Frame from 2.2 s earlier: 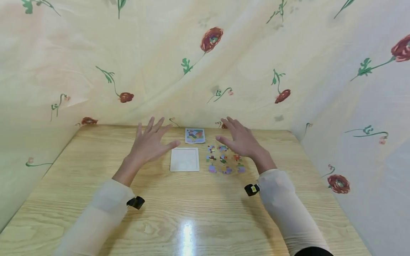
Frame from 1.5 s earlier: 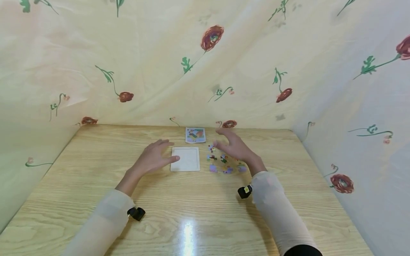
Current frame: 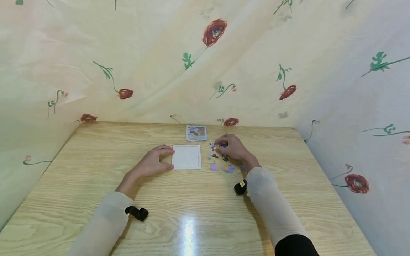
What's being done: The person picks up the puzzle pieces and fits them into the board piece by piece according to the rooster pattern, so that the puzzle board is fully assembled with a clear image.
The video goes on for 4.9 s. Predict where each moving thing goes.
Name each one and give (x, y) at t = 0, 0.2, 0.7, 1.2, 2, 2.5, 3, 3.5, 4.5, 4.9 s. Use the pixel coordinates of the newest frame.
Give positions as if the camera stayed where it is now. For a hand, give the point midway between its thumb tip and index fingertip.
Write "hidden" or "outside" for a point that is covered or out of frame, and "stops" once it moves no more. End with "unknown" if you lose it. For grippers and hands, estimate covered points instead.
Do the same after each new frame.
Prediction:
white corner puzzle piece with rooster head: (212, 146) (213, 146) (212, 146) (203, 147) (184, 151) (180, 150) stops
right hand: (221, 147) (221, 146) (221, 147) (212, 147) (194, 151) (190, 151) (188, 151) (188, 150) (226, 140) (236, 143)

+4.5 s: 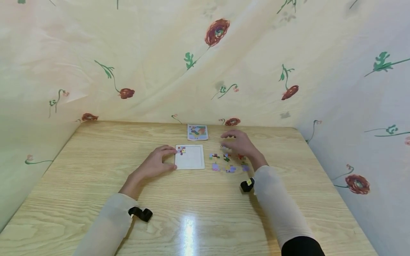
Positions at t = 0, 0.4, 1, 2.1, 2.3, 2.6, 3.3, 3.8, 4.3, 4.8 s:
blue sky puzzle piece: (225, 147) (225, 147) (225, 146) (223, 146) (219, 146) (212, 147) (195, 149) (189, 149) stops
right hand: (227, 141) (237, 143) (236, 146) (231, 146) (228, 146) (220, 148) (204, 149) (199, 150) stops

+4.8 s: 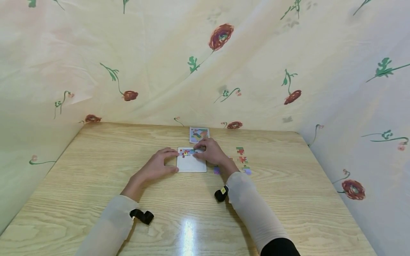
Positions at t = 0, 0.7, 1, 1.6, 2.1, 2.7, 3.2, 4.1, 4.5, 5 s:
green and red corner puzzle piece: (240, 150) (240, 150) (240, 150) (240, 150) (240, 150) (240, 150) (240, 150) (226, 151) (214, 152) (205, 152)
right hand: (200, 153) (221, 149) (238, 148) (249, 149) (249, 149) (249, 149) (249, 149) (235, 150) (223, 152) (214, 152)

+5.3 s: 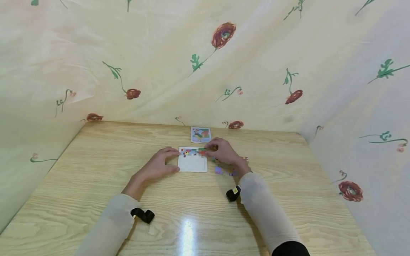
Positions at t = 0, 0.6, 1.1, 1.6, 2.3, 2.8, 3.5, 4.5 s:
right hand: (210, 151) (209, 151) (208, 152) (206, 152) (206, 152) (206, 151) (220, 152) (226, 158)

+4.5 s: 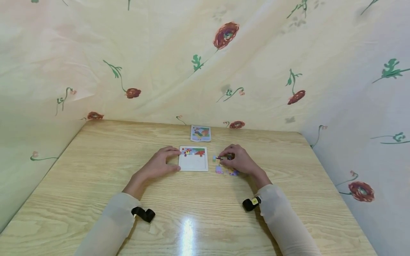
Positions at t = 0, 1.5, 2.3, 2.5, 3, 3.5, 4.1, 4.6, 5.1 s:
green and dark red edge puzzle piece: (217, 158) (196, 161) (184, 163) stops
right hand: (226, 160) (205, 162) (193, 164) (193, 164) (193, 162) (190, 161) stops

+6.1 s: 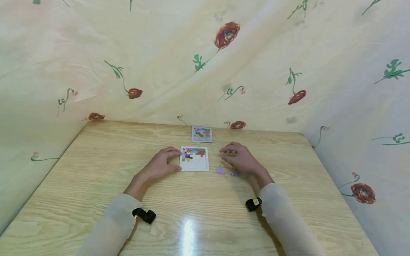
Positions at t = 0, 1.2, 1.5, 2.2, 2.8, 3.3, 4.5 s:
multicolored center puzzle piece with green wing: hidden (231, 161) (229, 160) (205, 157) (194, 157) stops
right hand: (227, 155) (241, 163) (238, 161) (215, 158) (202, 159) (203, 158) (204, 156)

